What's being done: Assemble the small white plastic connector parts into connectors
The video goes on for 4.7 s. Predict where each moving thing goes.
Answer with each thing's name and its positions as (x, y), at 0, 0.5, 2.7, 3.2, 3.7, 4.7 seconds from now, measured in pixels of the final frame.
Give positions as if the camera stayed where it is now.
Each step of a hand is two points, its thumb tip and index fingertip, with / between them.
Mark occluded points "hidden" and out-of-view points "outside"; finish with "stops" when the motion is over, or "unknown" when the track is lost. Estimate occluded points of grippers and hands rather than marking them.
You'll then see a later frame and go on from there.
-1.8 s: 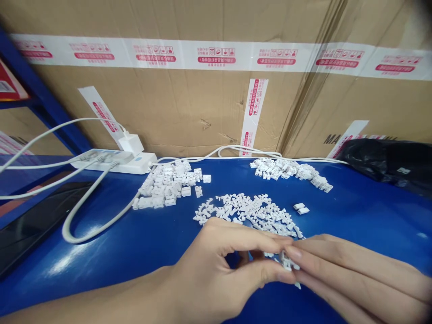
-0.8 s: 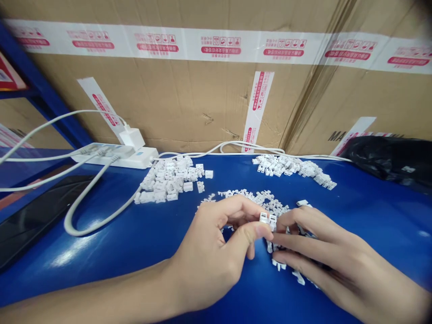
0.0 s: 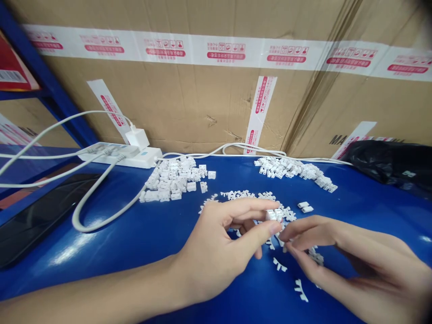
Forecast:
small white plastic connector: (274, 215) (281, 227) (296, 245) (289, 265) (282, 263) (240, 185)
left hand: (279, 225)/(284, 214) (285, 235)/(288, 225) (286, 247)/(311, 240) (316, 317)/(302, 276) (290, 279)/(287, 283) (240, 188)/(241, 181)
right hand: (295, 251)/(295, 254) (312, 249)/(300, 239) unknown

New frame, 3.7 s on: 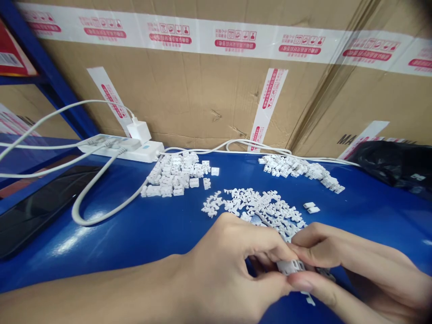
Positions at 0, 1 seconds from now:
small white plastic connector: (291, 266) (246, 183)
left hand: (301, 283)/(298, 288) (245, 186)/(247, 179)
right hand: (289, 281)/(308, 278) (324, 213)/(335, 242)

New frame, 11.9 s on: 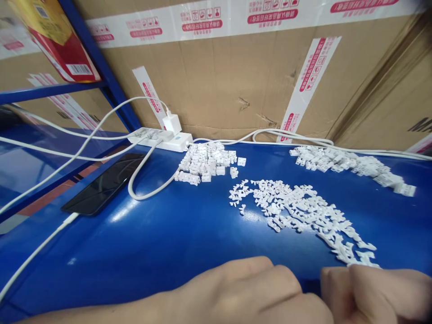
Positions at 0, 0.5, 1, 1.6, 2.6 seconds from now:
small white plastic connector: hidden (230, 186) (227, 183) (223, 180) (223, 180)

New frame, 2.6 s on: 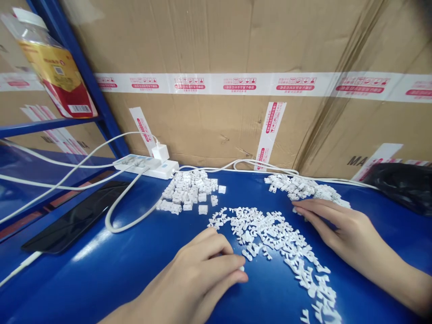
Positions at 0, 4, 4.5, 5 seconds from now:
small white plastic connector: (242, 268) outside outside hidden
left hand: (237, 269)/(244, 279) outside outside (201, 221)/(203, 222)

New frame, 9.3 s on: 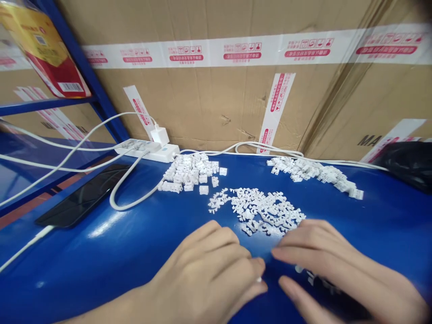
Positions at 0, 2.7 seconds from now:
right hand: (289, 268)/(281, 251) (290, 201)/(277, 187)

